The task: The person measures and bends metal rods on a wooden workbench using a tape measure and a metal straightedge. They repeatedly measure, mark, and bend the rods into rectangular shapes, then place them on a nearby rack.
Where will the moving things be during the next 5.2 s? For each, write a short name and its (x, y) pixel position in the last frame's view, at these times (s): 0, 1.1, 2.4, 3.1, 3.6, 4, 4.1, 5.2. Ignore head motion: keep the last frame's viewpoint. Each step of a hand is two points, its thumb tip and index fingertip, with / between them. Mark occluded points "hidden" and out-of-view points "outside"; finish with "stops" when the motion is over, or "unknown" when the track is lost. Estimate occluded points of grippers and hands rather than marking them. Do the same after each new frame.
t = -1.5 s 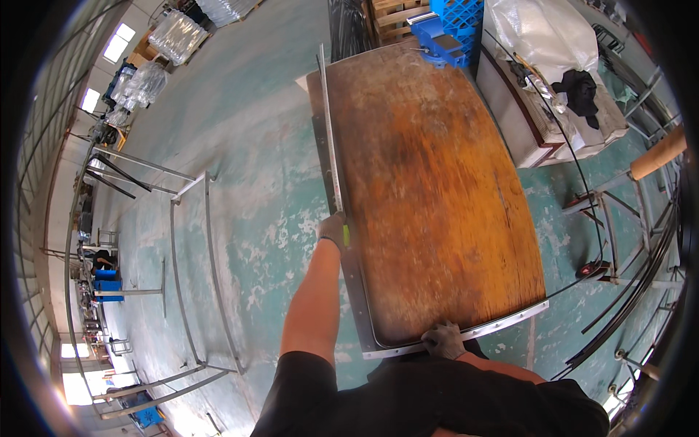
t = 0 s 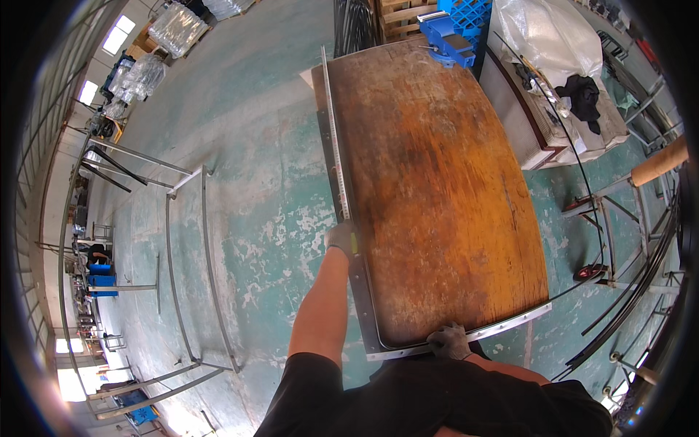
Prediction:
green and silver tape measure: (352, 240) (343, 248) (404, 382) stops
left hand: (349, 223)/(354, 228) (353, 234)/(350, 232) (397, 366)/(403, 371) stops

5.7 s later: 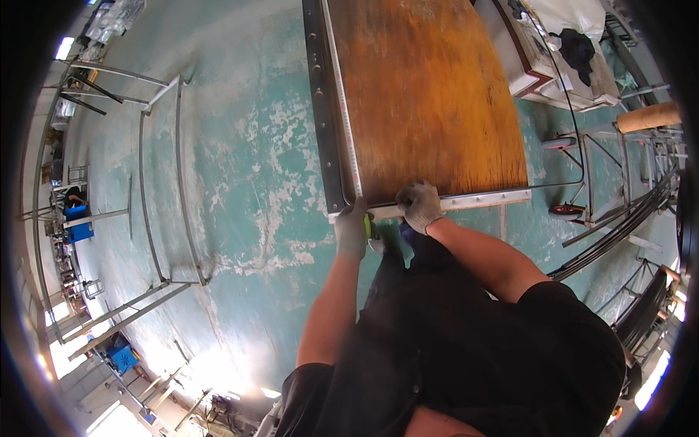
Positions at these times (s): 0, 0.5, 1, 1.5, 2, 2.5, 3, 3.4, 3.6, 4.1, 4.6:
green and silver tape measure: (367, 224) (365, 149) (370, 159) (376, 170) (376, 170) (376, 170) (376, 170) (376, 170) (376, 170) (376, 170) hidden
U-shaped bent metal rod: (472, 193) (473, 194) (475, 194) (474, 196) (463, 201) (450, 227) (369, 233) (325, 179) (331, 191) (182, 301) (172, 396)
left hand: (361, 197)/(367, 208) (367, 128)/(369, 141) (385, 139)/(370, 146) (346, 185)/(338, 189) (323, 199)/(326, 197) (304, 217)/(303, 212) (263, 279)/(259, 275) (300, 307)/(300, 302) (327, 307)/(330, 304) (233, 391)/(240, 386) outside
right hand: (404, 201)/(402, 201) (401, 204)/(399, 204) (401, 210)/(398, 206) (390, 215)/(395, 207) (464, 208)/(471, 204) (470, 235)/(483, 230) (420, 204)/(449, 199) (311, 100)/(344, 88) (288, 66)/(316, 55) (139, 182)/(135, 152) (143, 333)/(131, 321)

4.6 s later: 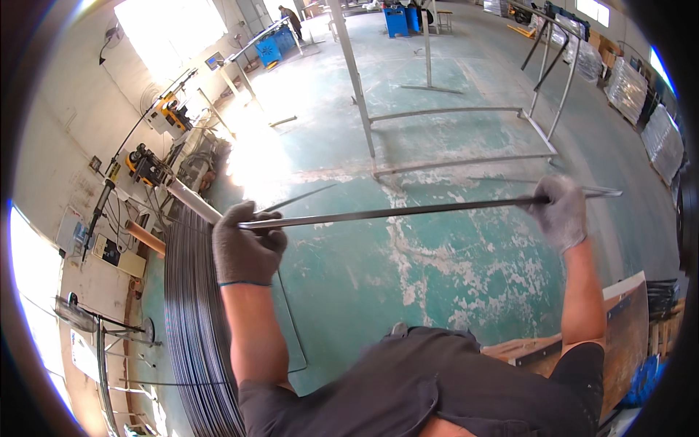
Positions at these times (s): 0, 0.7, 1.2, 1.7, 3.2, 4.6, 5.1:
U-shaped bent metal rod: (437, 208) (298, 145) (271, 123) (266, 98) (276, 48) hidden hidden
U-shaped bent metal rod: (292, 319) (292, 319) (292, 319) (292, 319) (292, 319) (292, 319) (234, 246)
left hand: (250, 205)/(254, 209) (225, 110)/(227, 108) (245, 101)/(244, 99) (255, 80)/(253, 77) (248, 66)/(247, 67) (258, 143)/(259, 147) (273, 183)/(275, 186)
right hand: (516, 204)/(542, 204) (339, 172)/(352, 172) (290, 138)/(297, 136) (279, 112)/(281, 112) (272, 60)/(275, 63) (229, 167)/(228, 172) (211, 226)/(205, 229)

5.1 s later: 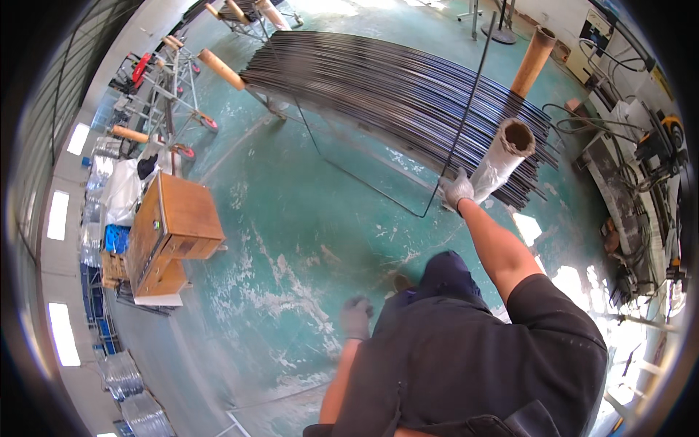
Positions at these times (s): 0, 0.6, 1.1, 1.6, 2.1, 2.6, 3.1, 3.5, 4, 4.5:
U-shaped bent metal rod: (371, 188) (354, 143) (323, 132) (303, 184) (302, 195) (291, 168) (262, 118) (283, 118) (294, 111) (250, 113)
left hand: (365, 300)/(364, 297) (300, 212)/(301, 211) (316, 180)/(317, 180) (297, 198)/(306, 204) (295, 198)/(296, 201) (275, 152)/(279, 150) (235, 89)/(238, 86) (236, 87)/(241, 86) (238, 81)/(244, 79) (226, 90)/(230, 88)
right hand: (441, 179)/(460, 168) (450, 130)/(452, 137) (424, 29)/(431, 42) (503, 87)/(506, 85) (428, 179)/(429, 192) (394, 175)/(388, 180) (309, 132)/(321, 110) (312, 121)/(319, 109) (326, 113)/(328, 104) (434, 167)/(433, 152)

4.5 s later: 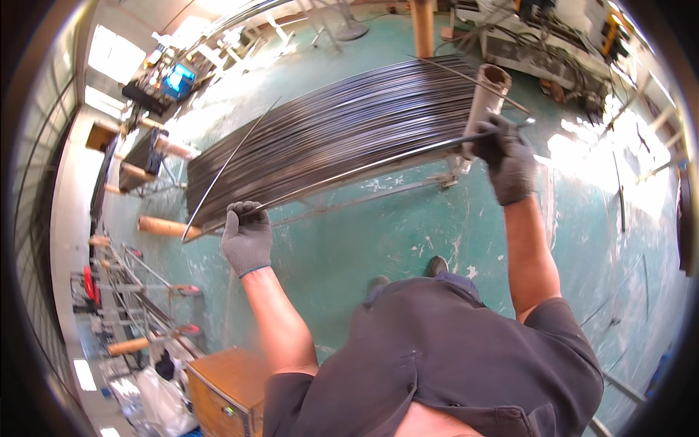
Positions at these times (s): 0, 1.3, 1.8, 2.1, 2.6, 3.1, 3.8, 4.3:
U-shaped bent metal rod: (366, 168) (306, 160) (295, 146) (298, 152) (348, 224) (386, 255) (395, 260) (367, 257)
left hand: (228, 212)/(232, 206) (204, 209)/(205, 206) (199, 201)/(202, 201) (200, 205)/(204, 205) (228, 240)/(234, 236) (274, 269)/(273, 261) (288, 279)/(287, 273) (278, 279)/(277, 277)
right hand: (508, 120)/(489, 115) (528, 93)/(519, 92) (530, 82)/(521, 82) (524, 88)/(516, 87) (499, 167)/(498, 171) (479, 219)/(475, 221) (469, 224)/(463, 224) (434, 219)/(426, 223)

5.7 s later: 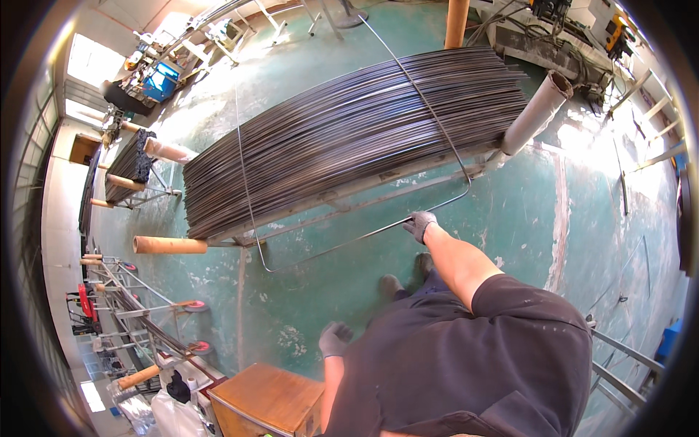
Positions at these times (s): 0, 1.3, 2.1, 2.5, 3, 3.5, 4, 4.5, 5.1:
left hand: (336, 323)/(333, 319) (354, 311)/(352, 314) (365, 303)/(368, 303) (357, 305)/(356, 301) (288, 325)/(290, 322) (299, 335)/(301, 332) (280, 327)/(284, 325) (297, 325)/(301, 325) (361, 331)/(361, 325)
right hand: (412, 212)/(408, 213) (445, 242)/(445, 246) (461, 246)/(464, 248) (447, 254)/(449, 254) (370, 291)/(378, 283) (348, 292)/(359, 285) (359, 303)/(369, 298) (382, 306)/(389, 301) (464, 315)/(470, 312)

